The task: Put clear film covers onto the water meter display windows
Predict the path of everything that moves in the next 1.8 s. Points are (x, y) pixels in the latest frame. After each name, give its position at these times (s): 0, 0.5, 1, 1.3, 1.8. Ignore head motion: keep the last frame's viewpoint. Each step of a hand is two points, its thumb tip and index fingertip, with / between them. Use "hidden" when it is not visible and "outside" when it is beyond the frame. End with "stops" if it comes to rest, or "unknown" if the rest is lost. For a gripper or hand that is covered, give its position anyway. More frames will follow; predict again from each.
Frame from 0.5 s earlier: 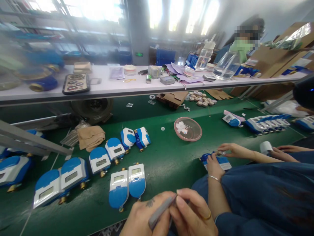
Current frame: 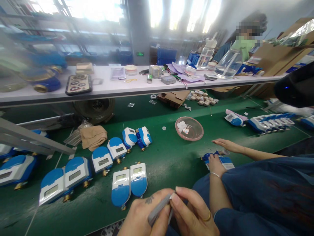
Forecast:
stack of clear film covers: (159, 209) (151, 207) (133, 195) (132, 211) (137, 204)
clear film cover with grey printed border: hidden hidden (147, 187) (146, 196) (157, 200)
left hand: (168, 205)/(184, 198) (158, 202)/(170, 194) (147, 193)/(144, 185) (138, 199)/(141, 193) (147, 198)/(148, 190)
right hand: (180, 203)/(170, 197) (166, 203)/(162, 197) (152, 203)/(145, 204) (148, 209)/(145, 212) (169, 195)/(168, 201)

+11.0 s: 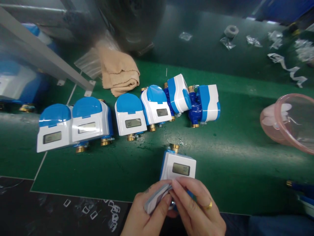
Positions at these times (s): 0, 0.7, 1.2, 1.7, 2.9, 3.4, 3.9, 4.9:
stack of clear film covers: (156, 198) (166, 200) (166, 197) (163, 193) (155, 210) (161, 180) (165, 161) (156, 172)
clear film cover with grey printed border: hidden hidden hidden hidden (169, 199) hidden hidden (185, 174)
left hand: (176, 194)/(181, 183) (183, 194)/(185, 182) (178, 192)/(186, 178) (178, 188)/(183, 176) (158, 192)/(164, 189) unknown
right hand: (182, 196)/(175, 184) (185, 196)/(185, 184) (185, 191)/(183, 179) (184, 191)/(177, 183) unknown

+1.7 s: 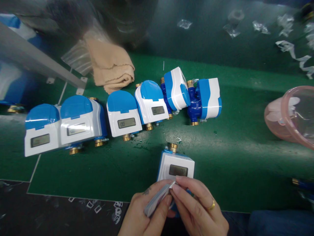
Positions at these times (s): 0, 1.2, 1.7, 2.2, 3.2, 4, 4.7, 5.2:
stack of clear film covers: (157, 200) (148, 219) (156, 184) (161, 163) (152, 174) stops
clear film cover with grey printed border: hidden (164, 205) hidden hidden (182, 176) (180, 174) stops
blue and white water meter: (176, 172) (176, 172) (176, 172) (180, 174) (174, 180) (173, 178) (172, 175) (172, 174)
left hand: (173, 194)/(180, 180) (152, 197)/(158, 196) unknown

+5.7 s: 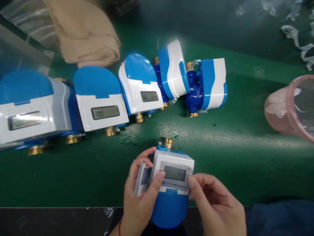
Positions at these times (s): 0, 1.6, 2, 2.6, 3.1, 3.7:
stack of clear film covers: (143, 180) (74, 172) (85, 120) (61, 199) (56, 211) (129, 169)
blue and white water meter: (172, 187) outside outside hidden hidden hidden
blue and white water meter: (101, 99) (101, 99) (101, 100) outside (93, 195) (157, 186)
blue and white water meter: (141, 85) (141, 85) (142, 88) (129, 79) (137, 143) (192, 178)
left hand: (159, 169)/(152, 170) (96, 154)/(91, 160) (92, 108)/(91, 109) (91, 220)/(84, 199) (82, 186)/(78, 180) (144, 163)/(140, 150)

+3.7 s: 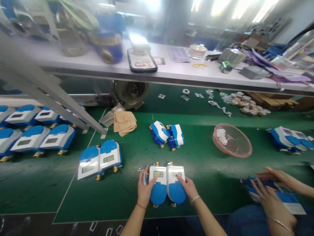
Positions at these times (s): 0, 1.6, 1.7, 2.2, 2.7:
stack of clear film covers: (145, 178) (84, 211) (86, 212) (73, 181) hidden
blue and white water meter: (89, 163) (99, 190) (98, 191) (101, 185) (109, 189)
blue and white water meter: (110, 155) (130, 163) (134, 168) (136, 171) (138, 175)
left hand: (152, 174)/(149, 169) (86, 196)/(90, 196) (87, 196)/(91, 195) (90, 184)/(78, 183) (107, 185)/(102, 182)
right hand: (175, 177)/(176, 176) (117, 153)/(120, 152) (116, 158)/(118, 156) (121, 193)/(127, 187) (141, 185)/(141, 182)

